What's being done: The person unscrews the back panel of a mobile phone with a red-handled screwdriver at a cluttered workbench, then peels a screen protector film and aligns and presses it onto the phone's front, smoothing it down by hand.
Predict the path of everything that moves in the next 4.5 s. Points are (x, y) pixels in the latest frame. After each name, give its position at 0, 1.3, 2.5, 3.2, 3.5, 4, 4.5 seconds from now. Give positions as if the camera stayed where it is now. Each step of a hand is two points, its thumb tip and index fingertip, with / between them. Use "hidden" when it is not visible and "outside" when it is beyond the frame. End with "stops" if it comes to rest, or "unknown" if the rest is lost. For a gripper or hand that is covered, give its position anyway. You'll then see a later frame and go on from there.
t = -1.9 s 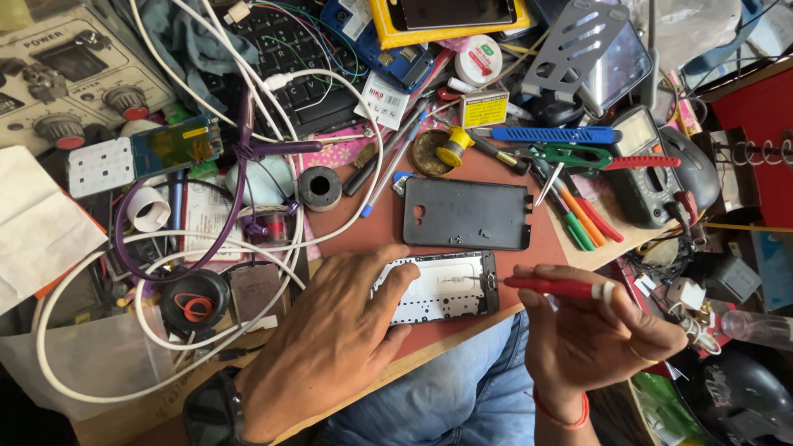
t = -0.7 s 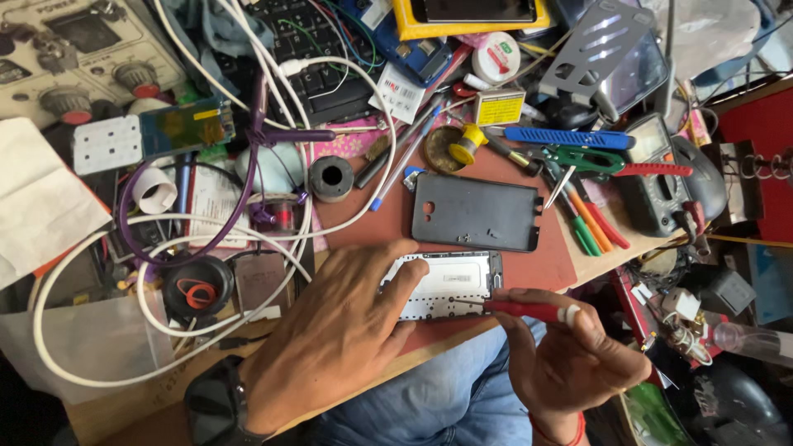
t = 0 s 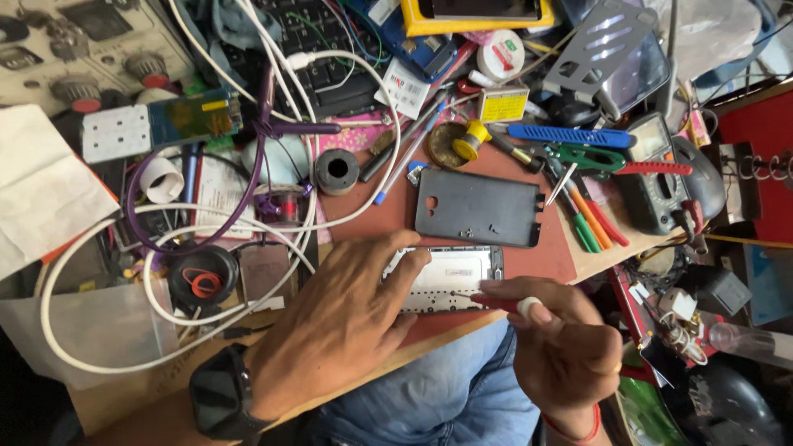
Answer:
red-handled screwdriver: (498, 304) (557, 265) (542, 201) (574, 214) (581, 212) (571, 211) (570, 206)
opened phone with white inner panel: (441, 280) (435, 266) (460, 225) (473, 218) (481, 216) stops
left hand: (409, 317)/(421, 252) (392, 300)/(409, 237) (421, 257)/(440, 202) (438, 252)/(452, 195) (448, 249)/(459, 193) stops
right hand: (516, 312)/(548, 317) (522, 256)/(614, 270) (530, 205)/(603, 201) (564, 214)/(653, 222) (572, 217)/(654, 227) (564, 212)/(638, 220) (561, 209)/(630, 215)

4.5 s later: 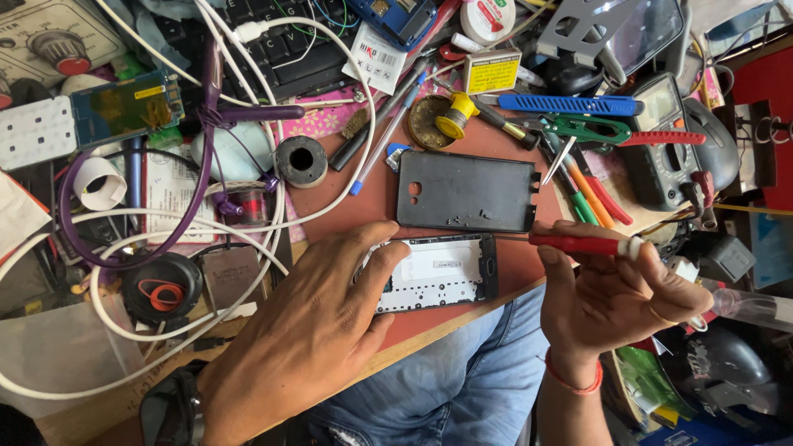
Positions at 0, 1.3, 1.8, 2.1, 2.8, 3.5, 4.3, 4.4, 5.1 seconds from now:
red-handled screwdriver: (564, 243) (558, 266) (535, 275) (561, 287) (517, 226) (507, 219) (540, 208) (566, 211) (548, 210)
opened phone with white inner panel: (430, 271) (425, 301) (412, 307) (416, 323) (405, 262) (396, 260) (457, 255) (458, 248) (453, 242)
left hand: (386, 316)/(395, 247) (383, 343)/(398, 273) (350, 341)/(381, 283) (355, 356)/(384, 299) (355, 290)/(376, 241) (347, 287)/(367, 241) (447, 301)/(443, 222) (447, 292)/(445, 216) unknown
right hand: (552, 245)/(647, 262) (542, 253)/(634, 279) (536, 269)/(607, 282) (542, 280)/(652, 316) (509, 227)/(599, 243) (504, 220)/(590, 231) (539, 213)/(616, 198) (563, 208)/(638, 207) (550, 210)/(616, 210)

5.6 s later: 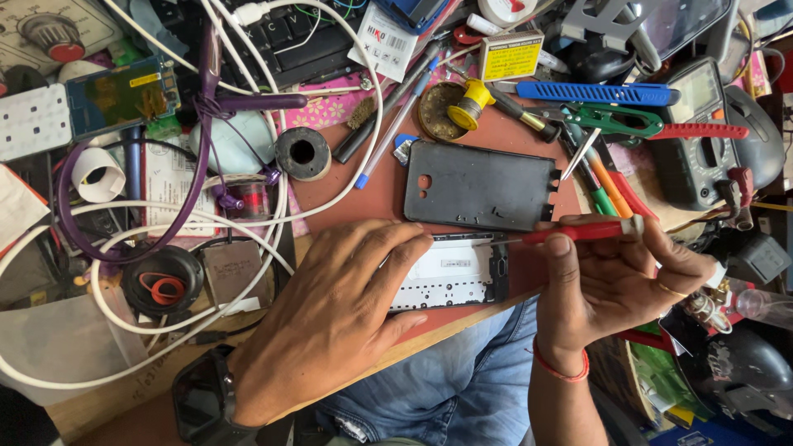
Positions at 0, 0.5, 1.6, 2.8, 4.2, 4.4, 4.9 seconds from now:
red-handled screwdriver: (560, 233) (558, 234) (522, 249) outside (485, 302) (497, 307) (467, 299)
opened phone with white inner panel: (440, 270) (437, 271) (432, 278) outside (369, 370) (363, 374) (345, 353)
left hand: (426, 321)/(422, 235) (424, 321)/(420, 236) (419, 331)/(413, 247) outside (342, 429)/(350, 346) (333, 434)/(343, 350) (327, 411)/(330, 327)
right hand: (562, 231)/(646, 241) (565, 233)/(651, 242) (525, 270)/(598, 263) outside (481, 300)/(589, 329) (493, 304)/(608, 344) (479, 298)/(574, 329)

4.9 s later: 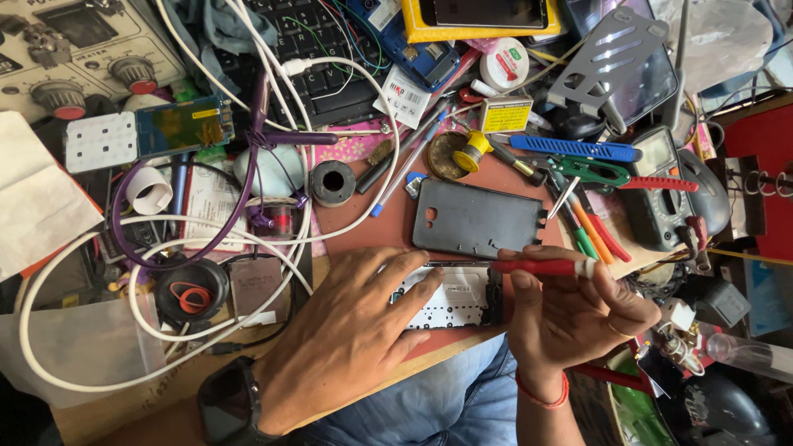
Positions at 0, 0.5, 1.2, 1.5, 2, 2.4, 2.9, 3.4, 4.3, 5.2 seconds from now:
red-handled screwdriver: (523, 266) (511, 265) (443, 350) (451, 426) (480, 400) (487, 407) (480, 398) (507, 337) (558, 311) (542, 304)
opened phone with white inner panel: (442, 296) (439, 296) (388, 375) outside (424, 416) (423, 416) (426, 416) (423, 380) (421, 324) (422, 323)
left hand: (427, 340)/(432, 276) (423, 340)/(426, 276) (372, 423)/(380, 348) outside/(401, 412) outside/(427, 385) outside/(431, 384) outside/(431, 383) (406, 426)/(416, 354) (401, 365)/(409, 300) (411, 375)/(424, 302)
right hand: (531, 268)/(605, 280) (511, 267)/(584, 280) (449, 359)/(480, 379) (454, 408)/(502, 431) (472, 396)/(524, 411) (481, 394)/(532, 428) (472, 395)/(543, 428) (497, 336)/(573, 355) (560, 312)/(629, 321) (544, 304)/(606, 313)

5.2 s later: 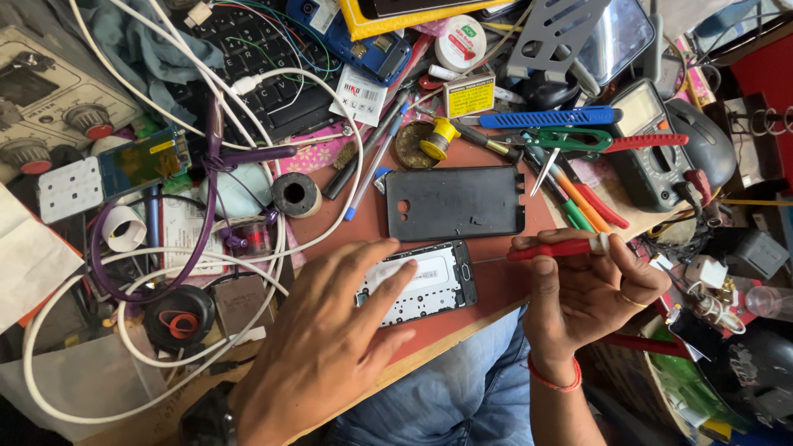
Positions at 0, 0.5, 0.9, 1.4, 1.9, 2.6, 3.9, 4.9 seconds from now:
red-handled screwdriver: (540, 251) (560, 253) (568, 252) (561, 247) (561, 245) (580, 253) (535, 259) (529, 272)
opened phone with white inner panel: (414, 284) (437, 282) (447, 282) (447, 280) (444, 275) (451, 282) (443, 281) (438, 286)
left hand: (410, 337)/(411, 262) (462, 341)/(465, 262) (467, 331)/(473, 256) (468, 329)/(468, 255) (464, 324)/(463, 248) (513, 349)/(502, 263) (455, 326)/(435, 247) (450, 328)/(426, 249)
right hand: (543, 251)/(607, 250) (562, 252)/(631, 251) (573, 252)/(646, 247) (564, 247)/(631, 243) (566, 245)/(634, 240) (584, 252)/(652, 251) (530, 265)/(589, 261) (513, 274)/(581, 272)

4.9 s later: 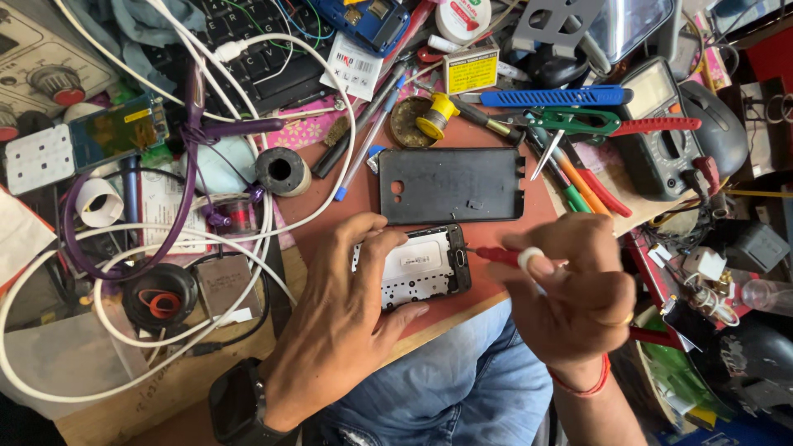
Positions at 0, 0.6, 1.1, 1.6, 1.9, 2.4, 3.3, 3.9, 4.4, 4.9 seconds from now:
red-handled screwdriver: (498, 255) (535, 239) (524, 236) (540, 217) (520, 226) (521, 227) (513, 227) (501, 232) (454, 259) (468, 261)
opened phone with white inner panel: (409, 268) (397, 266) (385, 263) (377, 232) (374, 228) (373, 231) (371, 233) (371, 233) (361, 247) (361, 258)
left hand: (421, 310)/(397, 229) (384, 314)/(373, 232) (367, 312)/(359, 226) (362, 279)/(353, 196) (360, 275)/(349, 196) (359, 280)/(350, 198) (358, 280)/(349, 200) (357, 279)/(347, 201) (345, 294)/(337, 213) (345, 302)/(339, 225)
right hand: (484, 257)/(549, 256) (534, 238)/(610, 248) (522, 235)/(593, 243) (537, 213)/(619, 217) (523, 219)/(597, 221) (523, 223)/(597, 224) (515, 222)/(591, 220) (501, 228)/(565, 220) (479, 265)/(483, 247) (471, 268)/(527, 260)

